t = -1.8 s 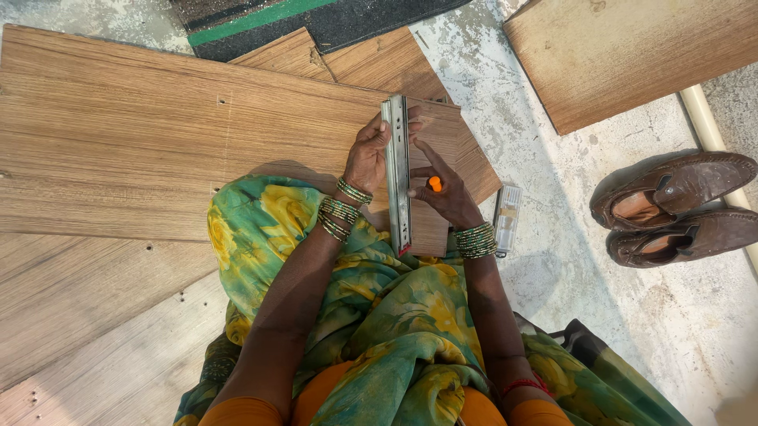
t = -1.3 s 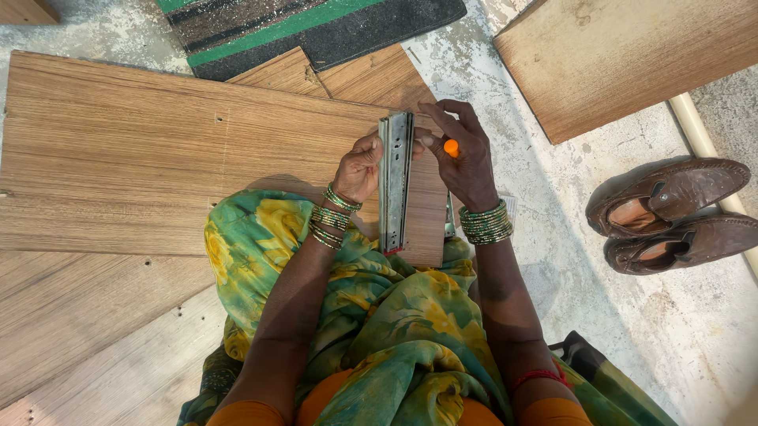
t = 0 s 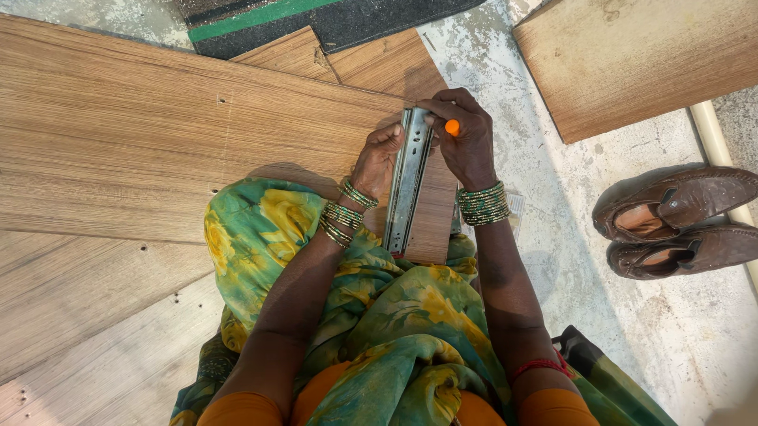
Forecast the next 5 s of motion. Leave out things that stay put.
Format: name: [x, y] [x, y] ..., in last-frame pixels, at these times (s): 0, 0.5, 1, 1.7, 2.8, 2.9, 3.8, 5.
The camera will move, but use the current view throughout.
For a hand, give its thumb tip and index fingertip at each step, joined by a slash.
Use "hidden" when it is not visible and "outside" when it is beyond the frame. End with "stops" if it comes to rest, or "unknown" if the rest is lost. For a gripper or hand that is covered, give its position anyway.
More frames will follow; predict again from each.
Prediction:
metal drawer slide with red tip: [406, 180] [385, 147] [363, 132] [370, 137] [395, 129] [398, 130] [410, 136] [385, 138]
orange-handled screwdriver: [452, 128] [431, 130] [432, 187] [430, 204] [430, 227] [430, 228] [428, 226] [443, 204]
left hand: [399, 126]/[411, 137] [361, 92]/[380, 88] [317, 82]/[336, 69] [324, 81]/[341, 70] [339, 77]/[345, 65] [350, 80]/[353, 67] [367, 86]/[373, 60] [329, 86]/[369, 60]
right hand: [426, 118]/[422, 101] [406, 125]/[408, 101] [405, 189]/[408, 178] [413, 183]/[409, 186] [440, 180]/[418, 183] [443, 181]/[419, 184] [445, 186]/[425, 178] [419, 189]/[420, 174]

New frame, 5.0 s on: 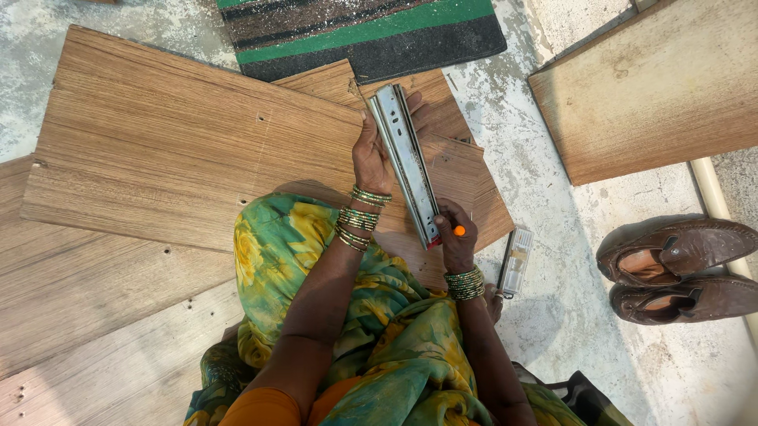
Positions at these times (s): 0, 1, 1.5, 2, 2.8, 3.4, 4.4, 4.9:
metal drawer slide with red tip: [409, 166] [418, 177] [416, 175] [417, 179] [415, 179] [413, 185] [403, 190] [408, 168]
orange-handled screwdriver: [458, 232] [448, 116] [455, 98] [455, 96] [455, 93] [453, 100] [433, 135] [453, 140]
left hand: [364, 115]/[401, 96] [398, 126]/[430, 140] [401, 126]/[435, 135] [396, 125]/[433, 128] [405, 124]/[425, 135] [404, 125]/[425, 140] [392, 124]/[405, 148] [387, 112]/[413, 124]
right hand: [437, 216]/[438, 202] [415, 113]/[418, 108] [425, 100]/[429, 98] [419, 94]/[425, 95] [422, 90]/[423, 91] [423, 97]/[425, 100] [409, 121]/[405, 108] [425, 123]/[429, 97]

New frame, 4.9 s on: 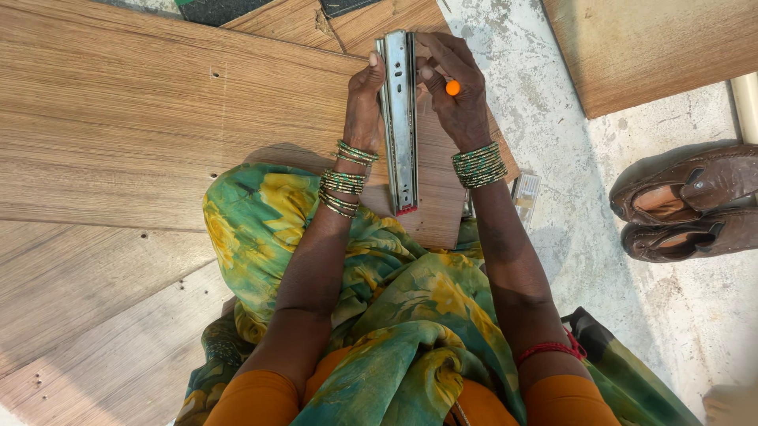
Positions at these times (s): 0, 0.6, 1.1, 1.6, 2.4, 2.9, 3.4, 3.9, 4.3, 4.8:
metal drawer slide with red tip: [402, 123] [405, 126] [404, 120] [396, 124] [391, 115] [381, 119] [392, 114] [396, 112] [410, 114] [436, 127]
orange-handled screwdriver: [452, 88] [439, 40] [444, 3] [412, 7] [405, 3] [472, 165] [474, 170] [448, 182] [434, 191] [469, 199]
left hand: [372, 55]/[406, 67] [378, 54]/[413, 69] [379, 54]/[415, 68] [367, 55]/[406, 68] [356, 54]/[394, 64] [323, 64]/[358, 60] [352, 50]/[377, 45] [349, 59]/[377, 52] [372, 60]/[387, 42] [418, 83]/[417, 42]
right hand: [419, 67]/[421, 33] [401, 39]/[403, 32] [402, 11]/[403, 8] [374, 17]/[383, 16] [372, 2]/[384, 1] [441, 169]/[429, 159] [437, 177]/[428, 143] [416, 180]/[415, 143] [406, 195]/[398, 166] [440, 206]/[431, 175]

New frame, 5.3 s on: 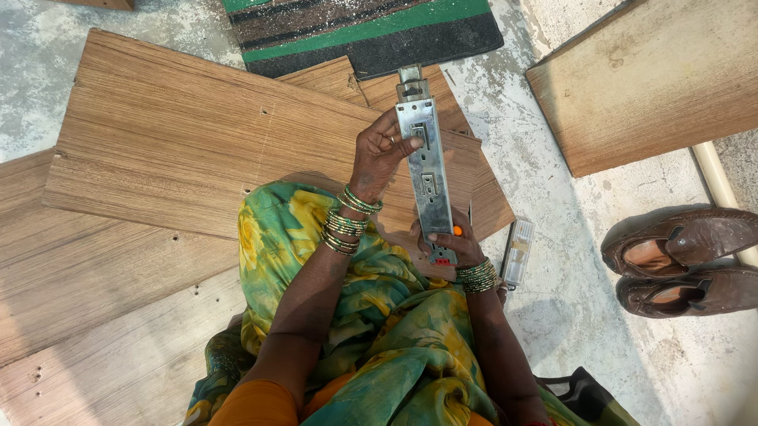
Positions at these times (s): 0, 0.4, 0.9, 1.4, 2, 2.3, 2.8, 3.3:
metal drawer slide with red tip: [426, 170] [428, 171] [421, 167] [404, 152] [407, 158] [407, 153] [431, 150] [458, 165]
orange-handled screwdriver: [457, 231] [456, 230] [450, 228] [452, 222] [459, 224] [441, 229] [447, 208] [541, 204]
left hand: [420, 144]/[415, 107] [419, 143]/[416, 110] [404, 129]/[409, 104] [378, 132]/[389, 119] [386, 142]/[388, 136] [379, 121]/[398, 114] [413, 141]/[444, 133] [444, 179]/[477, 145]
right hand: [431, 235]/[421, 214] [435, 235]/[416, 212] [424, 227]/[415, 212] [431, 211]/[439, 180] [442, 208]/[450, 183] [417, 213]/[440, 185] [414, 200]/[436, 166] [525, 173]/[514, 145]

